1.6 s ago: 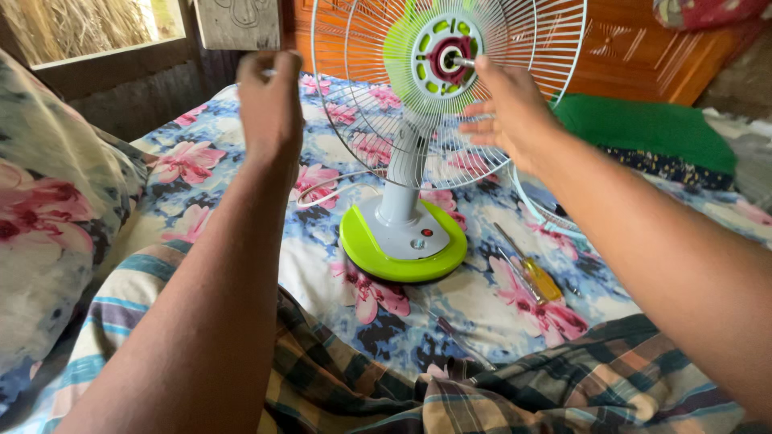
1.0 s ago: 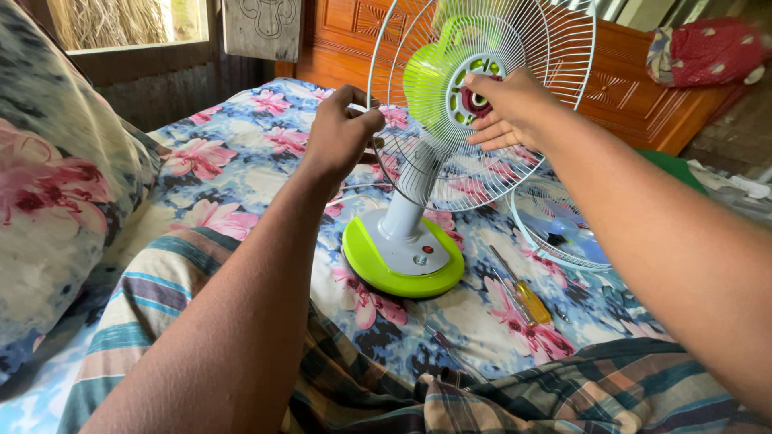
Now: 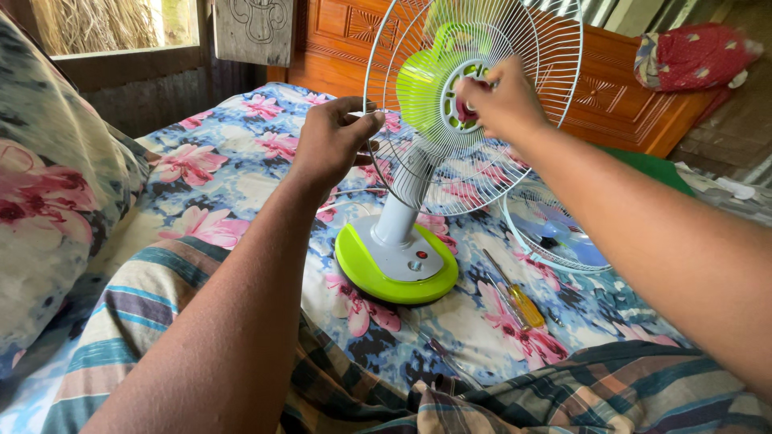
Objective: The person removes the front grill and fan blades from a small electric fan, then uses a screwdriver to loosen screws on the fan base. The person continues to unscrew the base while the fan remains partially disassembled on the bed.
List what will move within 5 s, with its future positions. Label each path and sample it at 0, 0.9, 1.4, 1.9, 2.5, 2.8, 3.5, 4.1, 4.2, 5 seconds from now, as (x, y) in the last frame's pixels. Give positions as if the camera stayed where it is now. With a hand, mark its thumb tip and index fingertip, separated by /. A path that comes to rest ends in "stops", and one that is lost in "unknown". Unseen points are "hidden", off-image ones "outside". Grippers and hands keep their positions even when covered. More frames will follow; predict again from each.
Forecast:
white wire rear fan grill: (470, 96) (469, 95) (471, 95) (469, 95) (471, 91) (471, 92) (473, 94) (475, 79) stops
right hand: (464, 89)/(493, 82) (470, 71)/(468, 102) (473, 70)/(479, 94) (459, 77)/(474, 96) (474, 69)/(482, 94) (462, 108)/(485, 79) (491, 67)/(486, 87) (480, 93)/(487, 86) (483, 93)/(491, 84) (487, 96)/(479, 94)

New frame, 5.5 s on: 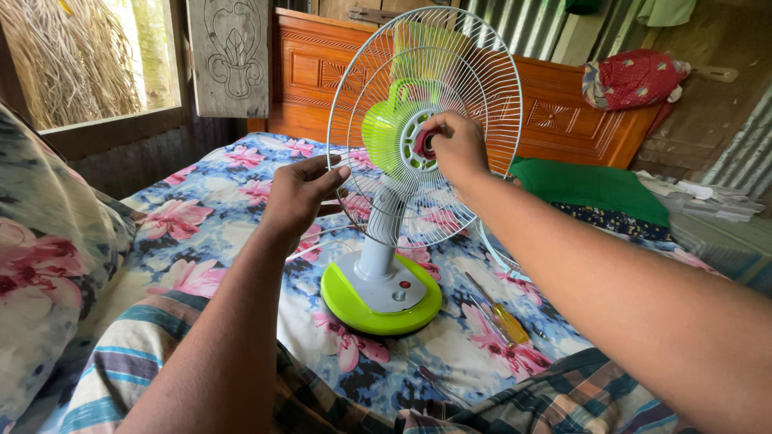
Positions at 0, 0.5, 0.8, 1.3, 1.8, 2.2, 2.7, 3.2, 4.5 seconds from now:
white wire rear fan grill: (423, 133) (422, 134) (419, 138) (413, 140) (428, 144) (448, 137) (482, 179) (540, 165) (517, 249)
dark red plastic lock nut: (426, 142) (427, 143) (424, 145) (422, 150) (432, 147) (454, 149) (536, 281) (527, 282) (557, 233)
left hand: (345, 169)/(347, 165) (344, 167)/(342, 160) (345, 168)/(343, 162) (342, 177)/(340, 162) (353, 168)/(358, 143) (361, 151)/(369, 128) (393, 183)/(402, 164) (462, 138)/(427, 123) (392, 229)/(388, 231)
right hand: (434, 137)/(425, 126) (439, 164)/(440, 127) (433, 126)/(434, 126) (416, 155)/(435, 132) (428, 151)/(445, 126) (452, 143)/(461, 127) (534, 244)/(528, 253) (532, 250)/(525, 263) (553, 220)/(552, 226)

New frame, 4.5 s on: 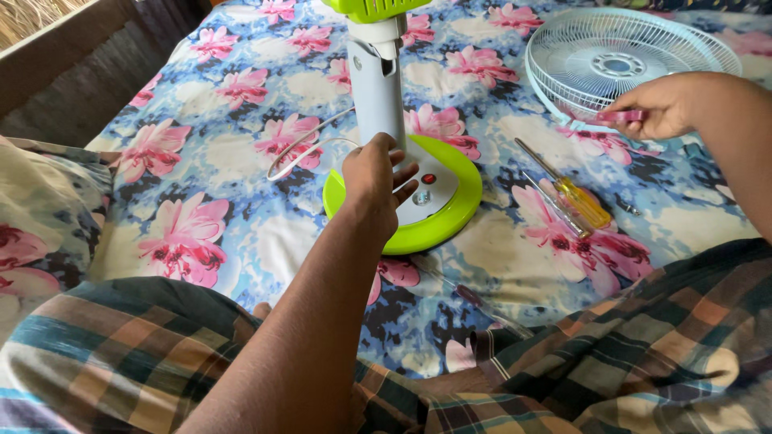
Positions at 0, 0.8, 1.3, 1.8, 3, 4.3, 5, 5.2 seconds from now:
green and grey table fan body: (380, 108) (380, 108) (380, 108) (382, 156) (353, 154) (372, 204) (346, 185) (348, 180)
dark red plastic lock nut: (621, 117) (575, 159) stops
yellow-handled screwdriver: (567, 188) (567, 188) (567, 188) (567, 188) (567, 188) (546, 243) (532, 153) (529, 163)
small dark-handled screwdriver: (482, 305) (482, 305) (489, 314) (495, 324) (484, 330) stops
left hand: (391, 142)/(389, 145) (354, 203)/(323, 212) (369, 223)/(328, 221) (399, 201)/(351, 175) (356, 138)/(383, 143) (371, 174)/(366, 188) (419, 152)/(398, 135) (418, 146)/(398, 131)
right hand: (611, 100)/(609, 108) (495, 225)/(491, 222) (442, 332)/(453, 320) (480, 325)/(481, 318) (465, 275)/(468, 274) (547, 247)/(559, 248) (555, 167)/(542, 168) (549, 177)/(540, 180)

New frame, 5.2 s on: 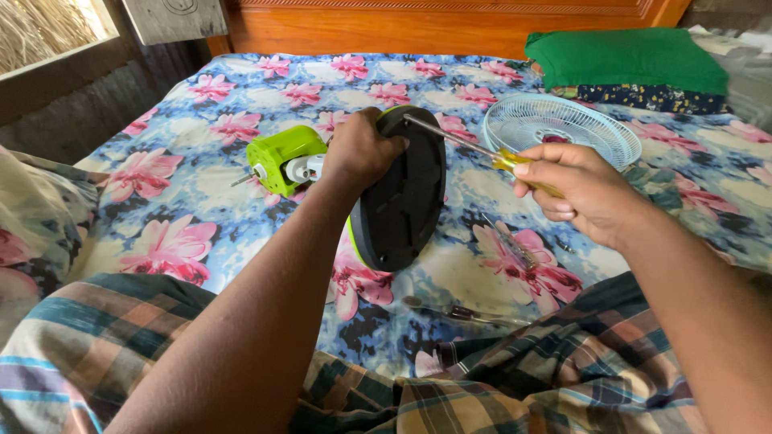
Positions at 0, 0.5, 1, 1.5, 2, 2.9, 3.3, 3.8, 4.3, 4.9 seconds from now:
yellow-handled screwdriver: (507, 159) (504, 155) (501, 153) (501, 149) (500, 154) (508, 141) (508, 129) (505, 148) (504, 134) (507, 138)
left hand: (402, 143)/(383, 130) (402, 154)/(381, 136) (396, 155)/(372, 135) stops
right hand: (524, 169)/(516, 172) (529, 168)/(516, 159) (506, 173)/(502, 154) (519, 141)/(509, 165) (525, 128)/(498, 155) (550, 123)/(517, 167) (534, 140)/(524, 118) (528, 171)/(506, 138) (540, 154)/(520, 138) (526, 144)/(521, 129)

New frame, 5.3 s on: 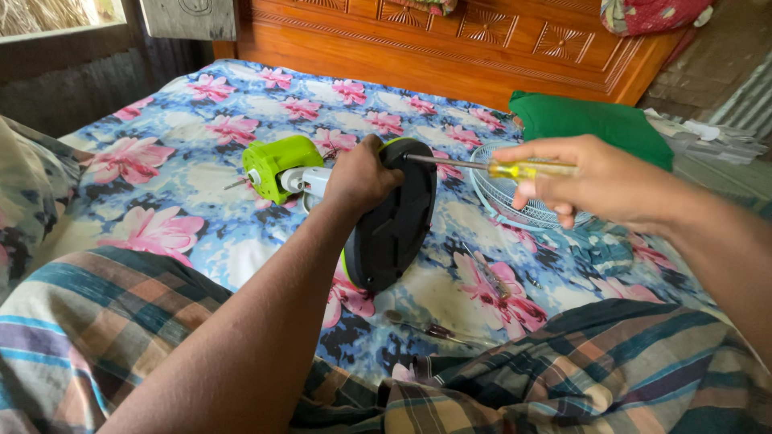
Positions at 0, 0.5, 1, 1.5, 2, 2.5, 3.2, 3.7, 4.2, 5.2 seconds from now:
yellow-handled screwdriver: (498, 169) (494, 190) (501, 166) (505, 151) (503, 172) (503, 181) (503, 190) (504, 193) (533, 207) (519, 211)
left hand: (398, 178)/(379, 154) (396, 177)/(377, 155) (397, 177)/(376, 154) (397, 177)/(377, 153) (397, 177)/(378, 151) (398, 178)/(378, 154) (399, 177)/(379, 153) (399, 174)/(379, 153) (431, 178)/(431, 167) (466, 195)/(463, 188)
right hand: (529, 195)/(508, 164) (517, 199)/(499, 183) (549, 157)/(520, 169) (569, 125)/(517, 164) (532, 174)/(521, 178) (529, 166)/(520, 194) (504, 201)/(507, 189) (498, 199)/(499, 195) (527, 207)/(524, 208) (517, 198)/(509, 209)

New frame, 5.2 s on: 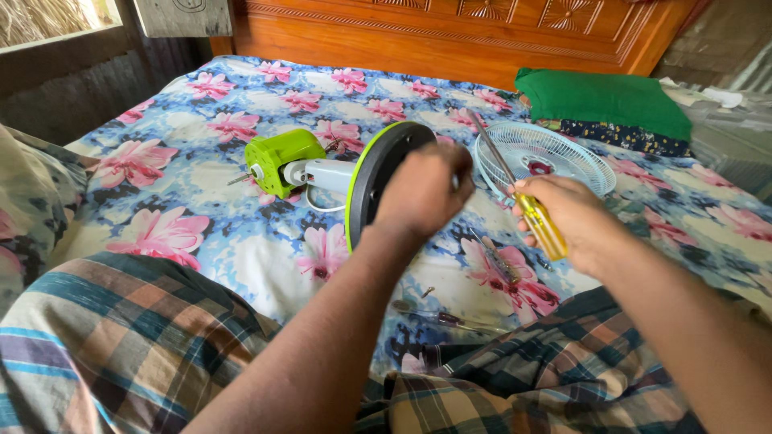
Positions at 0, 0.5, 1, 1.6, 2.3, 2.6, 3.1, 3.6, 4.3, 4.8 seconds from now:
yellow-handled screwdriver: (522, 197) (502, 233) (506, 222) (506, 210) (446, 225) (458, 233) (475, 235) (476, 231) (490, 204) (485, 215)
left hand: (466, 183)/(463, 176) (443, 284)/(446, 280) (316, 138)/(318, 145) (300, 129)/(282, 123) (390, 176)/(377, 151) (363, 160)/(358, 173) (386, 210)/(367, 167) (390, 202)/(363, 167) stops
right hand: (519, 183)/(511, 195) (496, 221)/(494, 228) (502, 215)/(500, 224) (476, 211)/(478, 214) (417, 241)/(416, 214) (448, 250)/(433, 219) (479, 247)/(469, 229) (486, 241)/(474, 225) (519, 208)/(499, 204) (503, 205)/(483, 233)

